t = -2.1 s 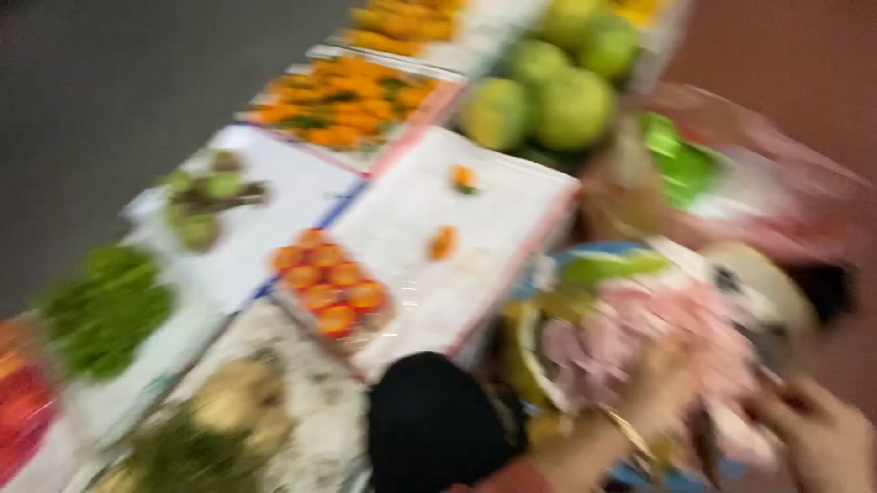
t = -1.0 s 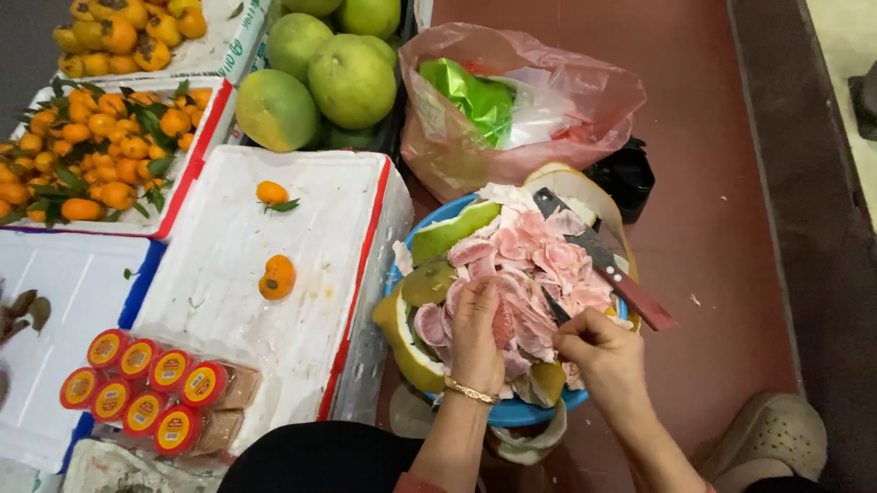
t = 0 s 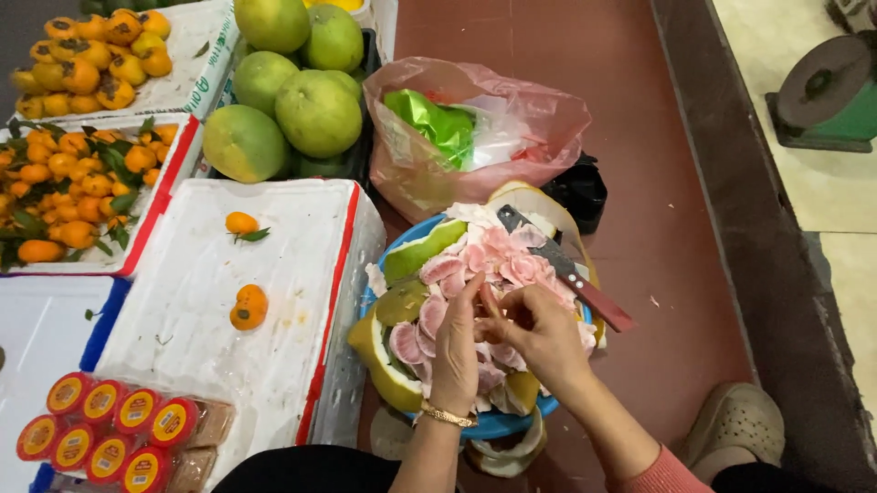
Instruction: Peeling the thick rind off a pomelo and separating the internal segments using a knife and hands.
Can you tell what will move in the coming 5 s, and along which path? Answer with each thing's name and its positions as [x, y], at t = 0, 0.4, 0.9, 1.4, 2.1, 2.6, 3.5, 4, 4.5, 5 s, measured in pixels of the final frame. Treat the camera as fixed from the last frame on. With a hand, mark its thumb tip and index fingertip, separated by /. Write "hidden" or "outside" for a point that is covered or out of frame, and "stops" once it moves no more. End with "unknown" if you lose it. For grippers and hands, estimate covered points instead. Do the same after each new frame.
pink pomelo segment: [485, 304] [492, 322] [486, 323] [487, 325] [492, 331] [498, 334] stops
left hand: [459, 300]/[483, 271] [478, 300]/[489, 302] [472, 296]/[481, 300] [471, 295]/[483, 291] [478, 299]/[488, 291] [484, 300]/[496, 292] [502, 302]/[503, 297] [482, 300]/[491, 290] [488, 299]/[499, 297] [498, 303]/[505, 301]
right hand: [483, 318]/[501, 319] [496, 324]/[497, 326] [512, 325]/[512, 322] [513, 335]/[515, 328] [504, 343]/[499, 335] [505, 346]/[501, 342] [510, 343]/[513, 341] [509, 347]/[507, 343] [516, 346]/[513, 344] [510, 358]/[510, 357]

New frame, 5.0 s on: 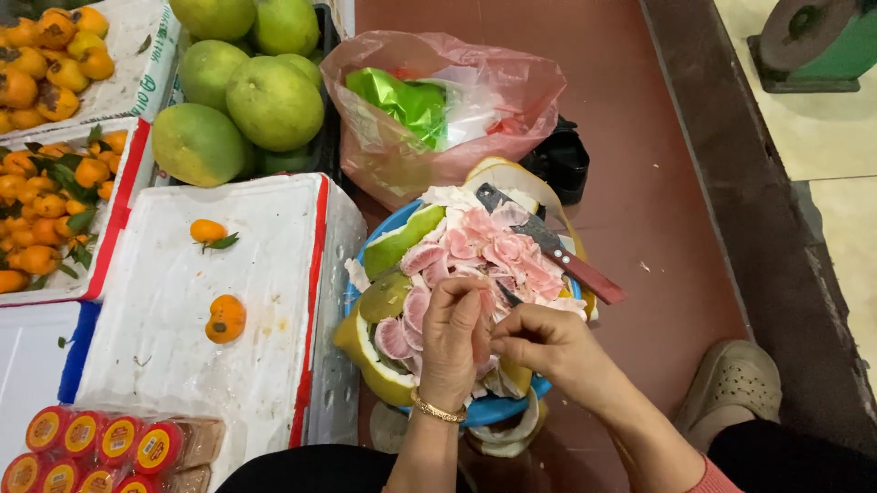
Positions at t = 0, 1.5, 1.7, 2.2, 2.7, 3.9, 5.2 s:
small dark paring knife: [511, 299] [511, 299] [511, 299] [527, 313] [536, 321] [538, 325] [522, 320]
pink pomelo segment: [481, 329] [469, 315] [473, 312] [495, 297] [454, 303] [486, 280] [499, 268]
left hand: [475, 294]/[483, 290] [453, 284]/[468, 278] [454, 283]/[463, 248] [432, 280]/[475, 257] [425, 274]/[451, 274] [461, 249]/[485, 251] [481, 235]/[496, 258]
right hand: [494, 348]/[495, 346] [497, 313]/[493, 276] [492, 313]/[483, 288] [502, 312]/[513, 296] [535, 340]/[539, 300] [548, 333]/[535, 276] [551, 351]/[537, 292]

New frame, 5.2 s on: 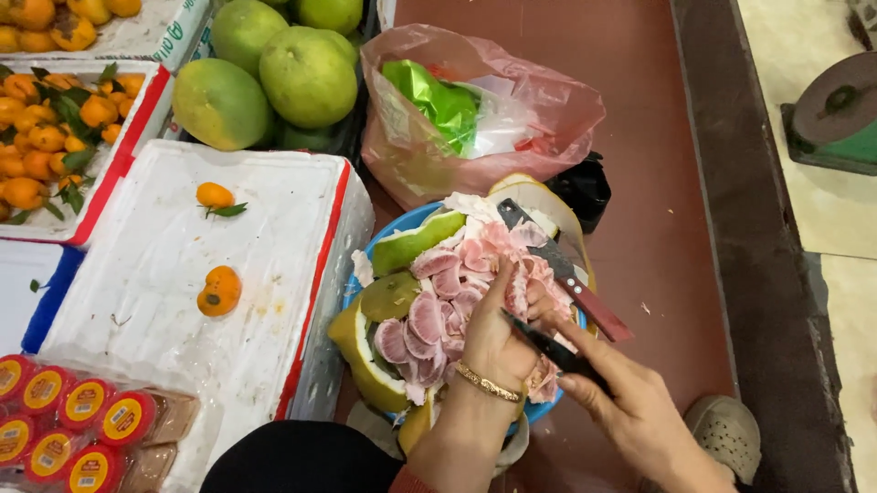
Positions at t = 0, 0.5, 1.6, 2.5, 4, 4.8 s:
small dark paring knife: [556, 352] [554, 351] [650, 358] [541, 346] [550, 357] [559, 327]
pink pomelo segment: [518, 289] [518, 290] [525, 301] [512, 286] [520, 293] [528, 317]
left hand: [506, 252]/[516, 278] [497, 252]/[516, 295] [509, 259]/[521, 280] [488, 261]/[511, 277] [490, 263]/[513, 265] [502, 273]/[520, 277]
right hand: [564, 384]/[556, 321] [556, 381]/[553, 326] [634, 311]/[614, 275] [532, 368]/[539, 309] [542, 381]/[553, 319] [558, 356]/[553, 308]

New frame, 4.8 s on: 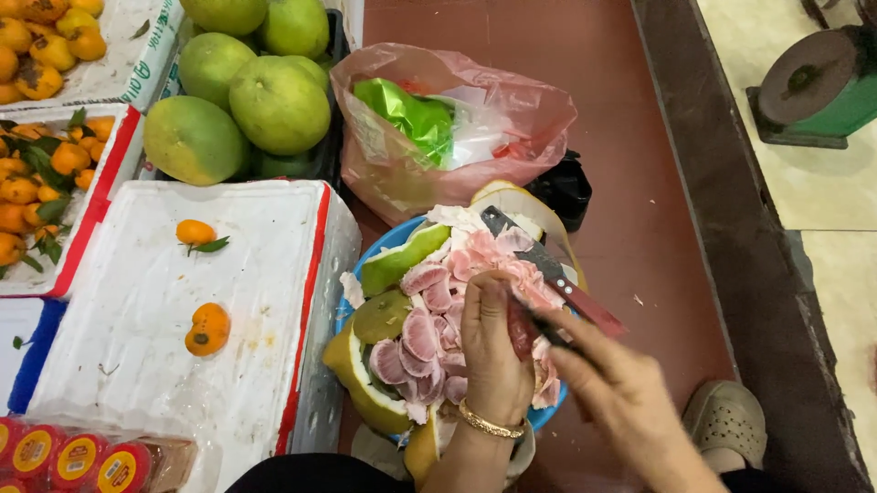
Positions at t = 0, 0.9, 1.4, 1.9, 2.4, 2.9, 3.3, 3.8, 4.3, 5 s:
small dark paring knife: [551, 331] [544, 371] [541, 377] [546, 357] [592, 367] [562, 368] [560, 386] stops
pink pomelo segment: [519, 325] [505, 326] [513, 332] [523, 346] [538, 346] [539, 350] [530, 359] [519, 366] [518, 368] [542, 367]
left hand: [489, 284]/[508, 285] [471, 303]/[493, 292] [478, 313]/[497, 300] [492, 319]/[502, 307] [512, 311]/[516, 306] [520, 329]/[502, 270] [518, 347]/[446, 292] [515, 365]/[425, 332] [509, 363]/[412, 328] [533, 357]/[447, 307]
right hand: [553, 361]/[544, 313] [551, 401]/[545, 335] [543, 405]/[542, 334] [549, 390]/[544, 333] [599, 366]/[556, 338] [566, 394]/[549, 326] [562, 411]/[549, 340] [571, 412]/[552, 334] [572, 412]/[548, 334] [568, 410]/[544, 351]

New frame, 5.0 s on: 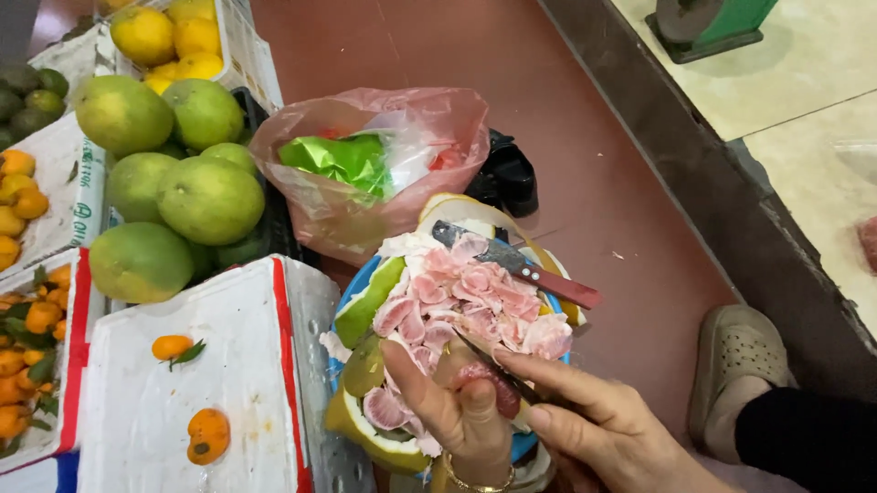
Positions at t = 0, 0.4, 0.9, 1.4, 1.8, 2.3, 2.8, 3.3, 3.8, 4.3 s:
small dark paring knife: [521, 389] [529, 386] [542, 342] [481, 326] stops
pink pomelo segment: [491, 385] [485, 380] [429, 373] [432, 343] [438, 333] [432, 332] [475, 335] [545, 326] outside outside
left hand: [478, 379]/[385, 357] [473, 376]/[378, 367] [396, 352]/[350, 302] [393, 322]/[429, 328] [394, 324]/[425, 307] [385, 329]/[417, 293] [449, 327]/[455, 287] [506, 312]/[496, 277] [504, 284]/[490, 263] [440, 282]/[482, 329]
right hand: [530, 418]/[498, 363] [526, 392]/[494, 355] [530, 333]/[512, 305] [477, 309]/[476, 306] [471, 350]/[471, 349] [532, 320]/[525, 308] [486, 355]/[473, 302] [547, 335]/[538, 300] outside outside

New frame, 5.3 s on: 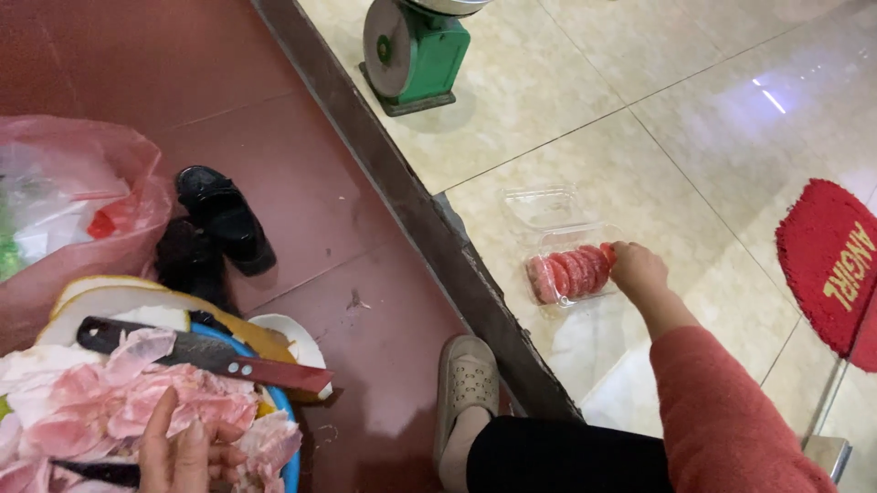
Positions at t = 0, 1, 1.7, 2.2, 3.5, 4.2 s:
small dark paring knife: [110, 472] outside outside outside outside outside
pomelo segment with pale membrane: hidden hidden [115, 486] outside outside outside
left hand: [188, 429]/[167, 393] outside outside outside outside/[71, 483] outside
right hand: [614, 260]/[607, 255] [211, 464]/[210, 435] [234, 451]/[219, 420] outside outside outside/[32, 490]

